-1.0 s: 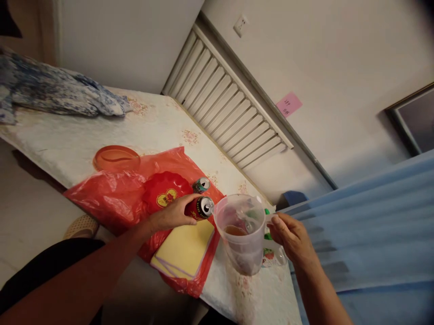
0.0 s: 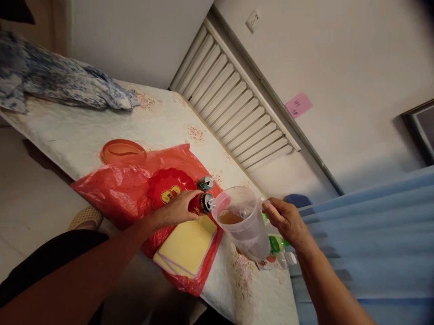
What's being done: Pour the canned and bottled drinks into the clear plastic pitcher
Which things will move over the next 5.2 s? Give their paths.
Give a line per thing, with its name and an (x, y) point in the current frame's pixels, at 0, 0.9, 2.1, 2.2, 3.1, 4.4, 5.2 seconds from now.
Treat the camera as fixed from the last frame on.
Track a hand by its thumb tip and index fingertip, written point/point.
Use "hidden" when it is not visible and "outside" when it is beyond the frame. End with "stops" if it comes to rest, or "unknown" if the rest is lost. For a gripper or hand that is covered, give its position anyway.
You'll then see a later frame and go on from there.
clear plastic pitcher: (244, 223) (242, 218) (245, 217) (246, 217) (244, 217) (236, 219) (199, 171)
red can with black rim: (201, 204) (200, 203) (200, 202) (200, 202) (200, 202) (198, 202) (200, 230)
left hand: (196, 215)/(205, 193) (195, 214)/(203, 193) (195, 213)/(202, 193) (195, 213)/(202, 192) (195, 213)/(201, 192) (194, 214)/(201, 193) (188, 249)/(208, 223)
right hand: (262, 202)/(269, 218) (256, 196)/(263, 210) (259, 195)/(268, 210) (259, 195)/(268, 210) (257, 195)/(268, 209) (264, 200)/(270, 218) (237, 173)/(234, 184)

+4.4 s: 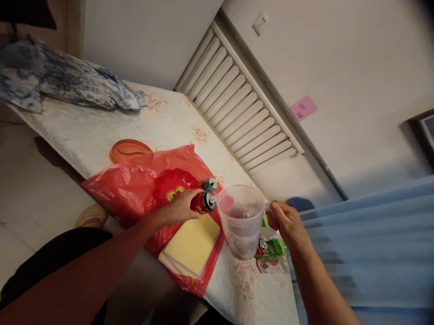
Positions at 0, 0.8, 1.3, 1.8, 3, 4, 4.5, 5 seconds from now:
clear plastic pitcher: (242, 221) (206, 172) (195, 180) (197, 177) stops
red can with black rim: (203, 203) (204, 232) (206, 232) (211, 226) (253, 268) (259, 262) stops
left hand: (200, 214)/(206, 194) (194, 249)/(213, 224) (197, 248)/(215, 224) unknown
right hand: (270, 203)/(275, 221) (243, 175)/(240, 187) (229, 190)/(222, 191) (216, 244)/(224, 224) (256, 269)/(264, 263) (257, 262)/(262, 263) (255, 261)/(260, 263) (251, 256)/(255, 253)

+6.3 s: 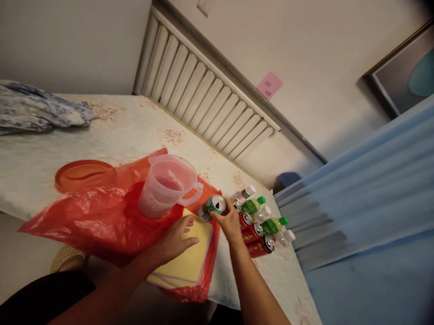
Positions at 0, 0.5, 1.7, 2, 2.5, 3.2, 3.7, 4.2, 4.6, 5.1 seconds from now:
clear plastic pitcher: (167, 185) (167, 185) (216, 171) (230, 198) (226, 221) (218, 219) (213, 216) stops
green can: (212, 208) (195, 228) (187, 224) (181, 212) (179, 209) stops
left hand: (195, 238)/(195, 217) (193, 245)/(199, 217) (181, 242)/(191, 213) (177, 226)/(184, 202) (174, 222)/(180, 199) stops
right hand: (211, 212)/(219, 198) (200, 232)/(205, 209) (253, 159)/(257, 176) (264, 178)/(271, 196) (250, 198)/(262, 211) (234, 197)/(249, 206) (227, 195)/(246, 203) (224, 194)/(242, 201) stops

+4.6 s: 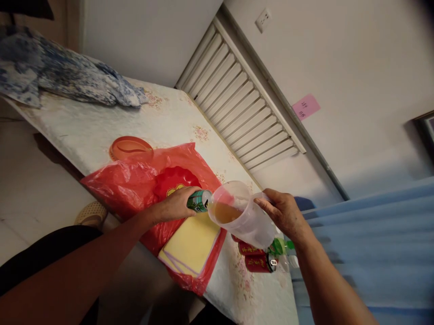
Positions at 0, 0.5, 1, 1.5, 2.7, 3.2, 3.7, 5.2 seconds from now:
clear plastic pitcher: (242, 215) (242, 215) (243, 215) (243, 216) (242, 215) (240, 216) (243, 199) (201, 176)
green can: (199, 201) (199, 201) (199, 202) (199, 202) (199, 203) (198, 202) (200, 208) (207, 223)
left hand: (194, 211)/(203, 193) (193, 212)/(203, 194) (193, 212)/(203, 195) (193, 212)/(203, 195) (192, 213)/(203, 195) (192, 212)/(201, 195) (194, 221)/(205, 199) (199, 236)/(213, 215)
right hand: (254, 198)/(267, 209) (254, 198)/(268, 209) (253, 198)/(267, 209) (252, 199)/(266, 209) (250, 198)/(264, 209) (252, 198)/(267, 208) (273, 182)/(277, 199) (219, 229)/(221, 216)

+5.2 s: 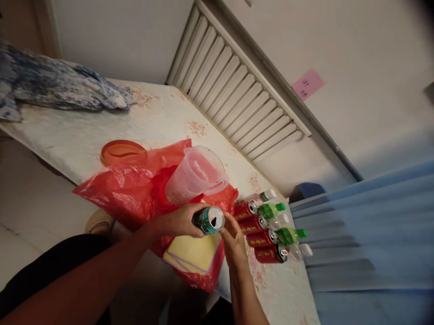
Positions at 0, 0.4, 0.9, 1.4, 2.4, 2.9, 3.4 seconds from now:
green can: (208, 220) (212, 222) (227, 238) (269, 274) (283, 270) (280, 266) (278, 263)
left hand: (201, 235)/(214, 212) (208, 237)/(218, 215) (216, 248)/(223, 219) (209, 231)/(207, 229) (209, 223)/(201, 222) unknown
right hand: (221, 227)/(223, 212) (205, 236)/(215, 214) (224, 247)/(228, 232) (267, 279)/(270, 263) (281, 270)/(284, 262) (276, 268)/(283, 262) (272, 268)/(280, 264)

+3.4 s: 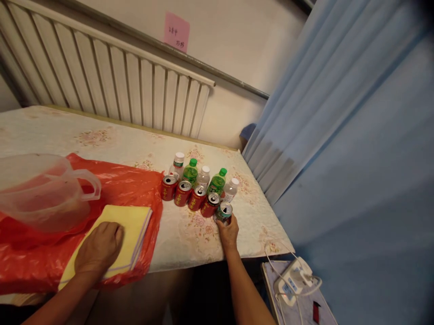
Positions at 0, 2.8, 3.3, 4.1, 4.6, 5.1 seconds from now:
right hand: (219, 219)/(226, 212) (219, 216)/(226, 208) (224, 215)/(232, 211) (202, 222)/(201, 211) (203, 220)/(201, 209) (195, 223)/(191, 213)

